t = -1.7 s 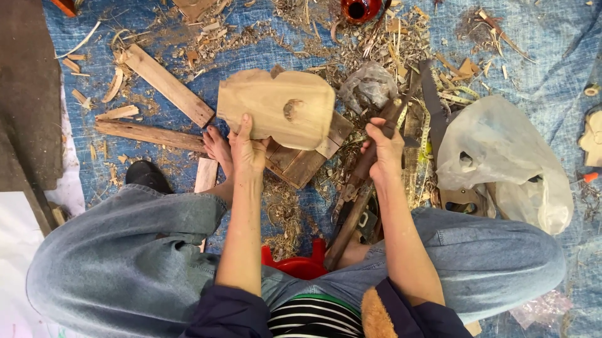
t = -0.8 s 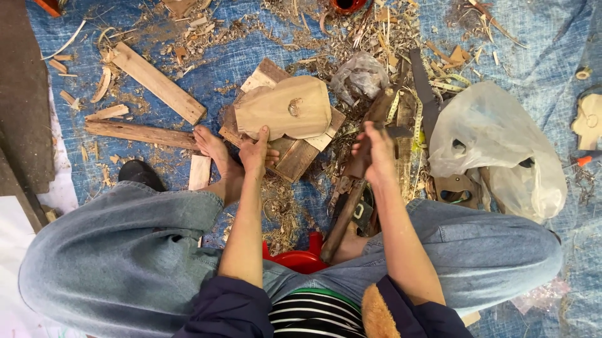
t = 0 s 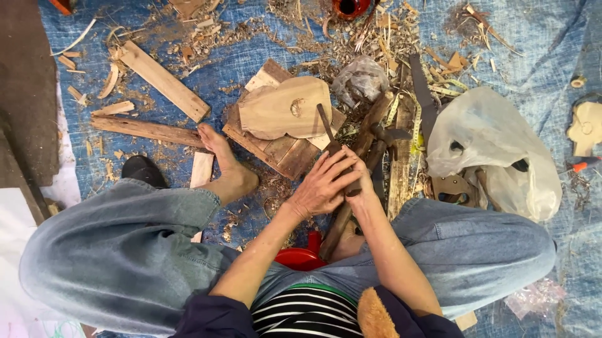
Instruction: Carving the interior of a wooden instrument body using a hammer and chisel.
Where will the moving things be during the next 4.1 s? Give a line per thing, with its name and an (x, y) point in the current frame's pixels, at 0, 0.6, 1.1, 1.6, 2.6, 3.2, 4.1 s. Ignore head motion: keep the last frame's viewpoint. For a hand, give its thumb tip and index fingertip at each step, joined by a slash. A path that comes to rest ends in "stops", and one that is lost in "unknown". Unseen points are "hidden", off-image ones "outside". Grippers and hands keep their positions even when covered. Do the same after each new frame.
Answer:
wooden-handled chisel: (336, 150) (256, 116) (279, 102) (333, 122) (315, 83) (308, 76) (316, 81)
claw hammer with wooden handle: (356, 191) (352, 184) (354, 183) (356, 184) (359, 181) (362, 171) (373, 128)
left hand: (341, 189)/(363, 171) (230, 108)/(223, 108) (302, 89)/(285, 80) (368, 119)/(360, 124) (344, 66)/(336, 71) (329, 61)/(322, 72) (348, 77)/(346, 72)
right hand: (347, 146)/(338, 149) (353, 158)/(376, 156) (357, 159)/(362, 165) (356, 163)/(361, 166) (358, 162)/(363, 162) (360, 150)/(373, 147) (353, 127)/(371, 113)

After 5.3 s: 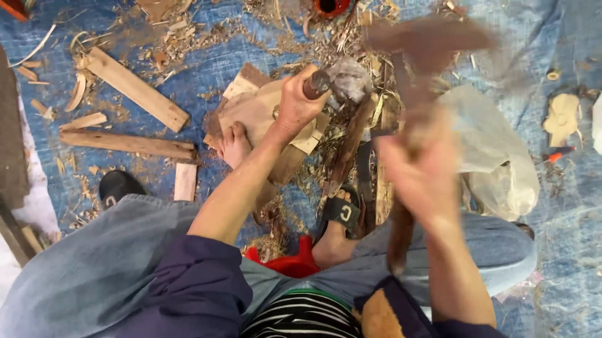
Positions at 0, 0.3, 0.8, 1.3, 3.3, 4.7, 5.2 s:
wooden-handled chisel: (301, 96) (305, 100) (301, 93) (314, 97) (317, 102) (317, 109) (323, 105)
claw hammer with wooden handle: (416, 127) (374, 155) (374, 144) (404, 174) (389, 163) (392, 169) (417, 165)
left hand: (331, 89)/(321, 89) (339, 94)/(337, 82) (330, 85)/(329, 69) (349, 80)/(339, 79) (359, 83)/(347, 82) (352, 101)/(342, 86) (354, 93)/(341, 89)
right hand: (390, 139)/(410, 115) (358, 152)/(372, 133) (356, 141)/(364, 113) (382, 172)/(396, 145) (372, 162)/(383, 147) (375, 161)/(388, 141) (392, 166)/(413, 149)

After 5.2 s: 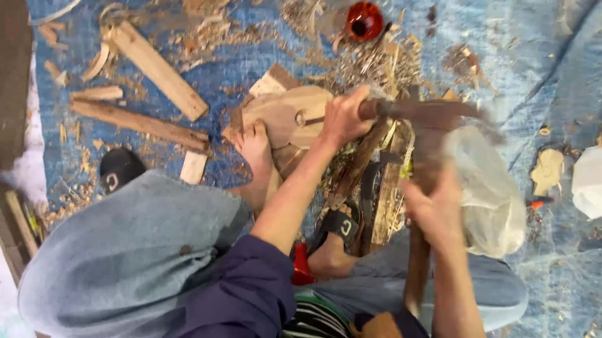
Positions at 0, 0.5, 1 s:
wooden-handled chisel: (342, 115) (351, 109) (351, 132)
claw hammer with wooden handle: (425, 188) (422, 183) (440, 206)
left hand: (374, 109)/(364, 103) (379, 117)/(372, 95) (382, 138)/(389, 125)
right hand: (402, 185)/(423, 172) (400, 174)/(415, 169) (426, 195)/(440, 191)

